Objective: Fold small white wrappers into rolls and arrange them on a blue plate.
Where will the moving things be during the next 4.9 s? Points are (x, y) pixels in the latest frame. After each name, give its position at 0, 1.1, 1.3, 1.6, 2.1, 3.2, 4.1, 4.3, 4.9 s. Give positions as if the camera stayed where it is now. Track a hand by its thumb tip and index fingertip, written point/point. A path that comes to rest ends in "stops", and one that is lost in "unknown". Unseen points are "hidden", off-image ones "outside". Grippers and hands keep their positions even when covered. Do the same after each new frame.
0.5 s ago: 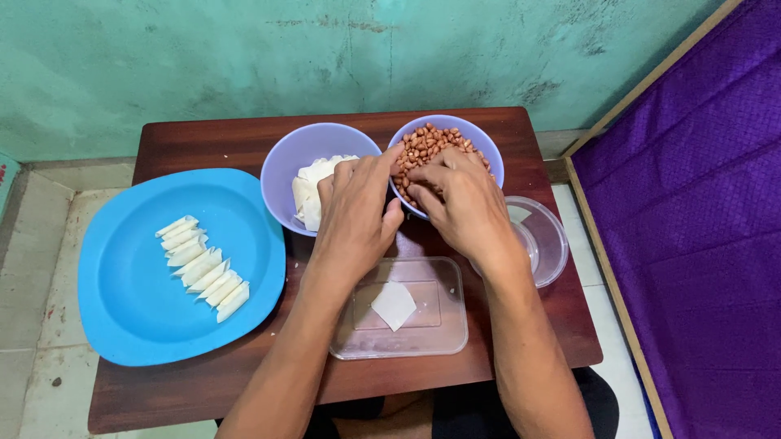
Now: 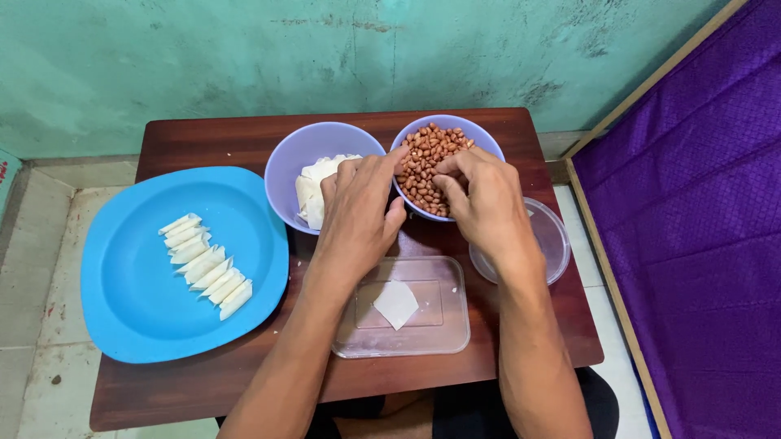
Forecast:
left hand: (398, 207)/(405, 154) (395, 327)/(391, 323) (394, 326)/(392, 324) (394, 325)/(392, 321) (394, 324)/(392, 321) (393, 318)/(389, 315) (398, 313)/(396, 310) (398, 311)/(395, 310) (397, 307)/(394, 304)
right hand: (438, 179)/(436, 174) (404, 319)/(396, 316) (406, 316)/(403, 313) (406, 317)/(401, 317) (406, 321)/(405, 317) (400, 318)/(400, 314) (408, 310)/(407, 309) stops

